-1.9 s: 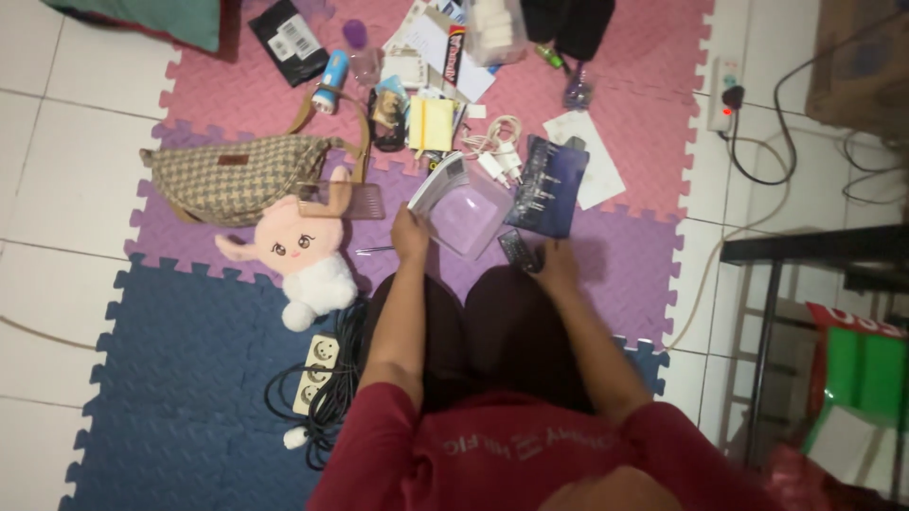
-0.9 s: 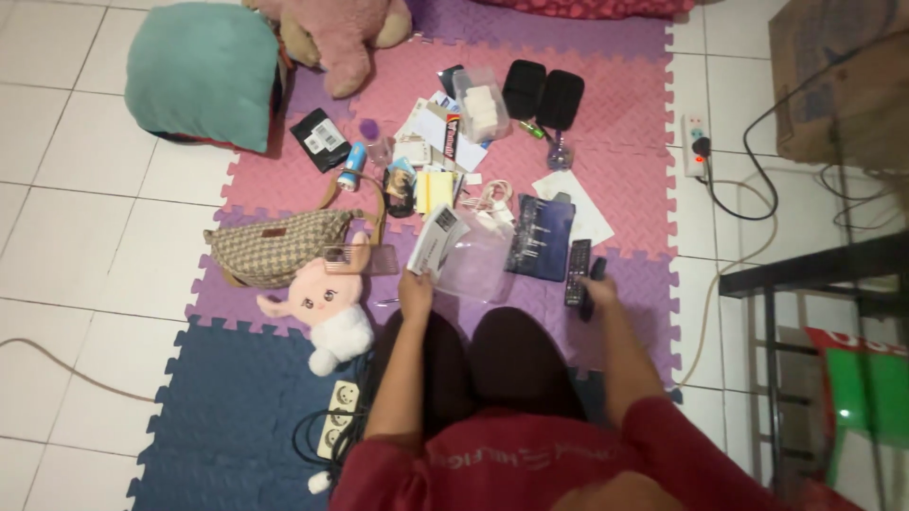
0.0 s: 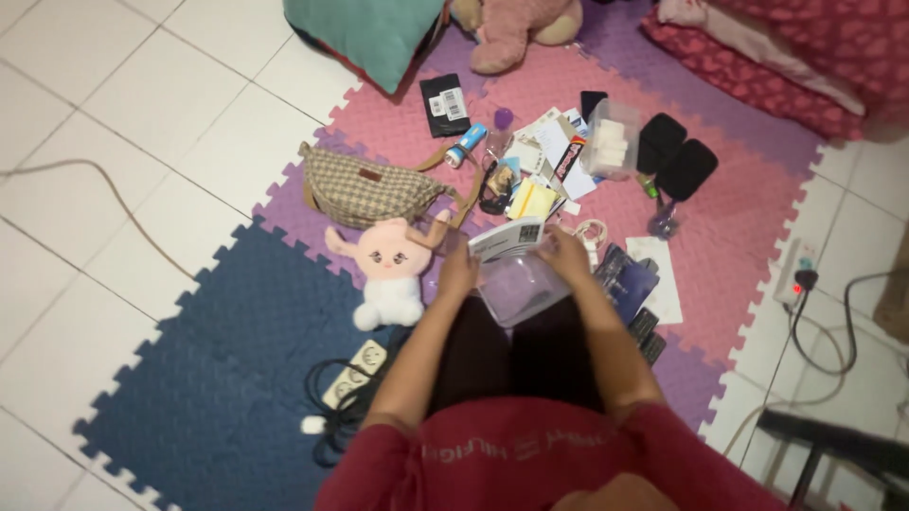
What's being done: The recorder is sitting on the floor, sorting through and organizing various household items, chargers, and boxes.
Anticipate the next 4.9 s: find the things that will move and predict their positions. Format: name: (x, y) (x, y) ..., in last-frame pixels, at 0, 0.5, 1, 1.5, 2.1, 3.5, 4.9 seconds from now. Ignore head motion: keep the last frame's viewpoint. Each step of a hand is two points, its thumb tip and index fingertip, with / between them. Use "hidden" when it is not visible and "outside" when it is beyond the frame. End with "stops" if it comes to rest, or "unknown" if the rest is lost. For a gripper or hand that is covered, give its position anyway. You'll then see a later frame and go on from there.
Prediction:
clear plastic container: (517, 280) (516, 276) (528, 262) stops
yellow notepad: (533, 200) (533, 200) (541, 195) (581, 192) (597, 193) stops
packet with woman's portrait: hidden hidden hidden (534, 200) (537, 199) (522, 227) hidden
small white printed packet: hidden hidden hidden hidden hidden (538, 199) (508, 229)
left hand: (475, 256)/(466, 237) (469, 265)/(465, 252) (484, 252)/(481, 238) (483, 251)/(483, 237) (483, 254)/(488, 241) (502, 251)/(497, 235) (503, 247)/(495, 228)
right hand: (530, 251)/(543, 229) (542, 234)/(538, 231) (542, 220)/(548, 191) (585, 188)/(596, 170) (544, 201)/(556, 175) (543, 205)/(559, 168) (517, 224)/(516, 222)

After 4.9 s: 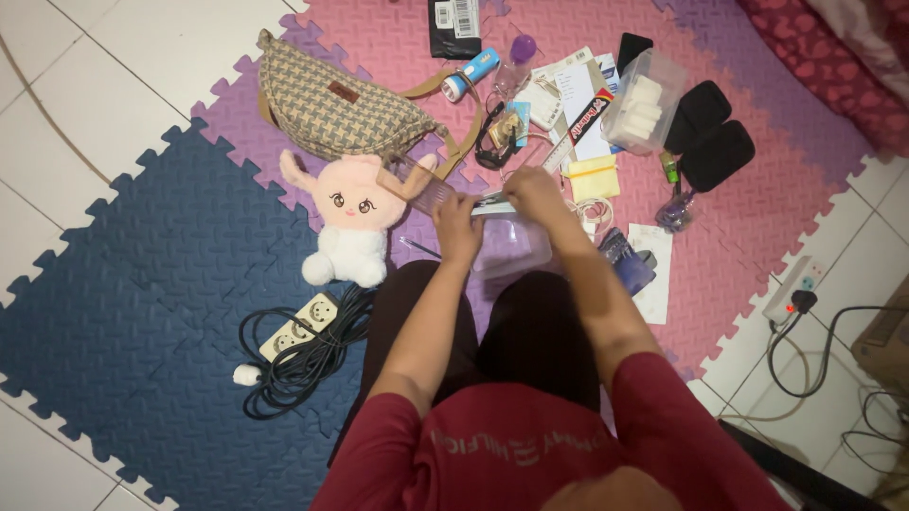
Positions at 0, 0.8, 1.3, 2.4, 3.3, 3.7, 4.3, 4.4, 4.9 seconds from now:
clear plastic container: (508, 241) (507, 235) (509, 236) (518, 228) (515, 233) (512, 235) (501, 237) (501, 236) (503, 222)
white booklet with QR code: (494, 210) (504, 214) (504, 217) (522, 214) (513, 211) (500, 209) (484, 207) (481, 209) (508, 208)
yellow notepad: (594, 177) (584, 186) (493, 172) (494, 197) stops
translucent pink comb: (416, 185) (416, 185) (416, 185) hidden (504, 179) (489, 183) (473, 187) (475, 187) (485, 187)
left hand: (485, 218)/(479, 196) (485, 220)/(476, 200) (484, 221)/(476, 204) (482, 202)/(470, 191) (496, 220)/(475, 197) (495, 218)/(479, 192) (488, 210)/(454, 189) (488, 211)/(454, 185) (487, 218)/(463, 189)
right hand: (506, 195)/(505, 193) (598, 183)/(590, 177) (511, 173)/(510, 163) (404, 185)/(401, 175) (536, 167)/(533, 161) (498, 173)/(495, 168) (483, 181)/(476, 162) (484, 184)/(480, 159) (510, 226)/(530, 214)

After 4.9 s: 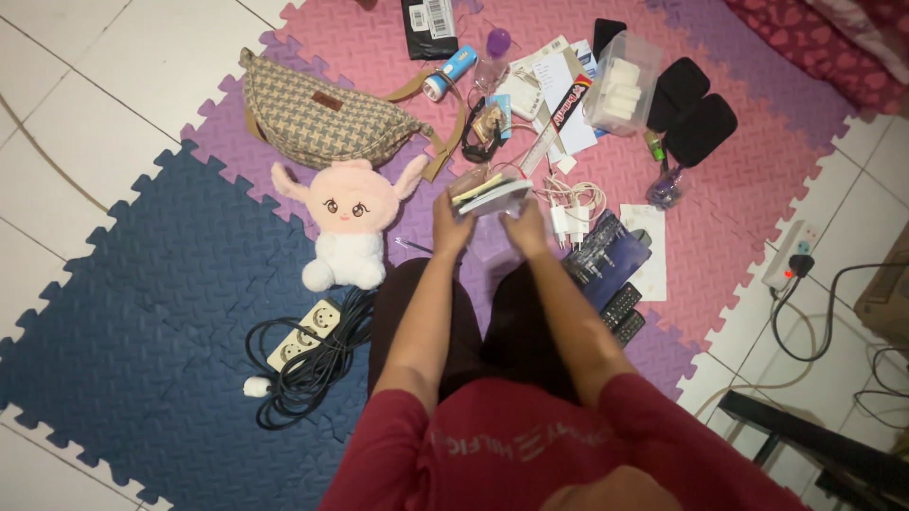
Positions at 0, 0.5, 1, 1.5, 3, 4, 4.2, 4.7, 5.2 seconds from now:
bundle of white chargers and cables: (572, 212) (572, 212) (572, 212) (572, 212) (587, 198) (482, 219) (482, 215) (482, 217) (549, 203)
left hand: (475, 209)/(449, 183) (471, 211)/(447, 185) (470, 209)/(452, 192) (467, 211)/(453, 188) (468, 216)/(447, 202) (461, 213)/(451, 199) (462, 215)/(451, 199) (470, 215)/(454, 195) (467, 214)/(447, 190)
right hand: (499, 217)/(518, 203) (496, 198)/(514, 169) (489, 203)/(529, 179) (479, 208)/(523, 168) (563, 218)/(590, 194) (489, 240)/(480, 215) (491, 239)/(483, 210) (487, 249)/(483, 208) (553, 219)/(536, 194)

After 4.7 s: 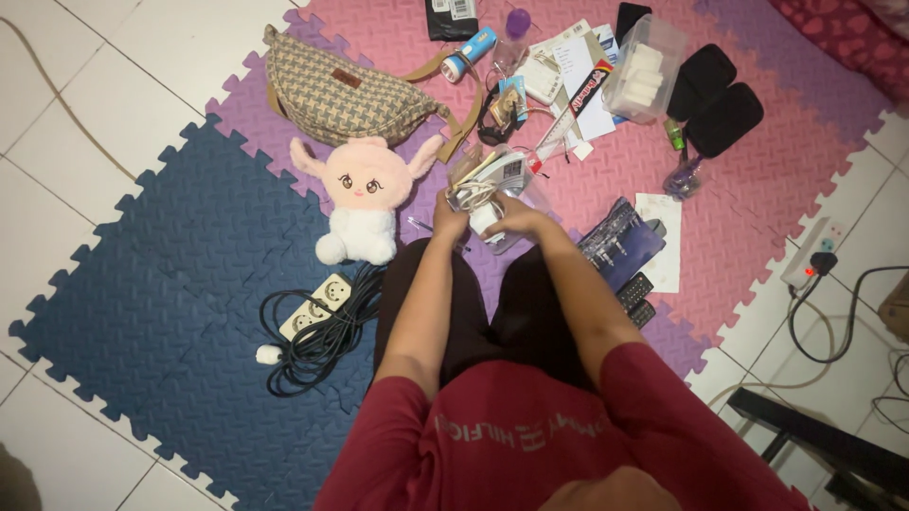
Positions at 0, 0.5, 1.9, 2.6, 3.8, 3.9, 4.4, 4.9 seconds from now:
bundle of white chargers and cables: (479, 204) (542, 189) (481, 200) (476, 198) (467, 200) (466, 203) (468, 207) (469, 196)
white power bank with black display: (538, 81) (538, 81) (538, 81) (538, 81) (538, 67) (533, 65) (545, 60) (575, 134)
left hand: (469, 204)/(453, 184) (465, 202)/(446, 178) (479, 220)/(443, 177) (487, 226)/(442, 179) (465, 193)/(431, 170) (467, 190)/(435, 169) (470, 190)/(432, 173) (470, 199)/(430, 179)
right hand: (482, 237)/(481, 197) (547, 207)/(533, 182) (484, 234)/(484, 197) (479, 233)/(477, 195) (548, 94)/(553, 83) (541, 94)/(552, 68) (541, 94)/(564, 74) (588, 141)/(568, 135)

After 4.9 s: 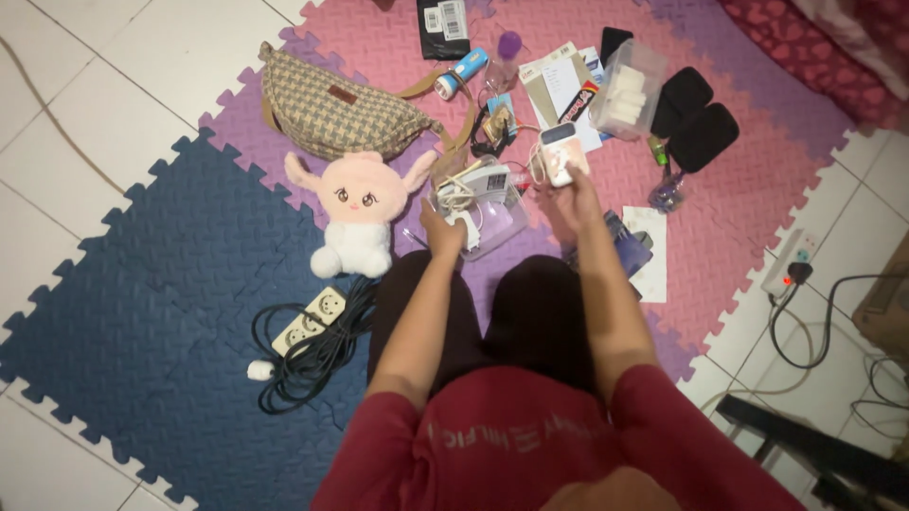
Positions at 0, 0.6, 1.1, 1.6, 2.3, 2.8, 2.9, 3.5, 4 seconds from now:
white power bank with black display: (562, 155) (547, 201) (492, 206) (493, 219) (493, 216) (492, 219) (492, 220) hidden hidden
left hand: (460, 214)/(421, 193) (462, 217)/(428, 175) (465, 221)/(428, 179) (463, 224)/(433, 183) (462, 228)/(446, 197) (460, 231)/(445, 200) (460, 230)/(445, 201) (454, 227)/(445, 208) (449, 225)/(447, 210)
right hand: (575, 160)/(556, 154) (545, 198)/(542, 185) (498, 212)/(492, 188) (502, 201)/(498, 189) (495, 225)/(501, 191) (493, 226)/(498, 193) (493, 226)/(498, 194) (472, 212)/(477, 192) (466, 213)/(476, 198)

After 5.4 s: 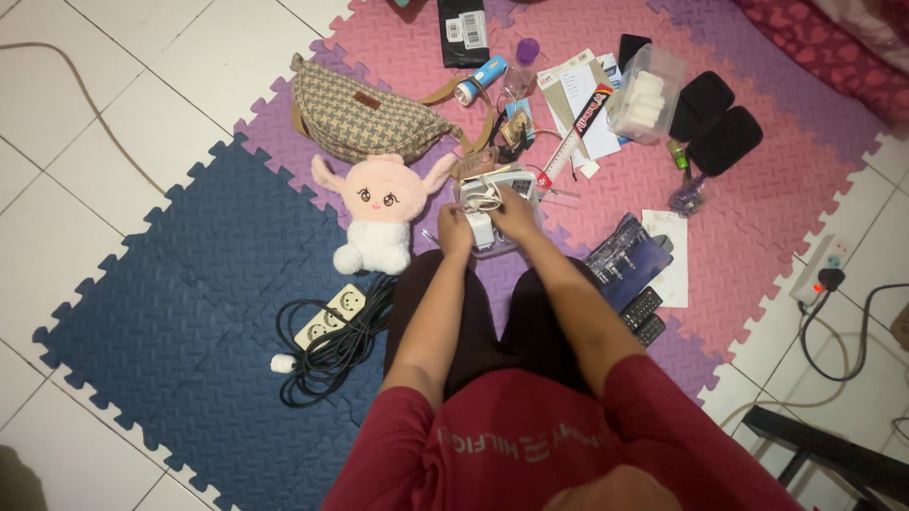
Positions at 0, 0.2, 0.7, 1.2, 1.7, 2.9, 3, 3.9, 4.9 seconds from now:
bundle of white chargers and cables: (480, 213) (483, 215) (489, 224) (533, 196) (608, 194) (594, 174) stops
left hand: (459, 211)/(457, 204) (458, 209)/(459, 201) (459, 204)/(465, 206) (460, 203)/(459, 201) (471, 207)/(468, 197) (480, 215)/(475, 199) (480, 216)/(475, 198) (469, 212)/(462, 184) (475, 226)/(459, 181)
right hand: (485, 206)/(487, 186) (490, 211)/(489, 186) (501, 227)/(489, 206) (542, 185)/(537, 176) (623, 188)/(622, 175) (508, 194)/(522, 186) (490, 210)/(512, 192) (498, 223)/(487, 203) (517, 213)/(518, 200)

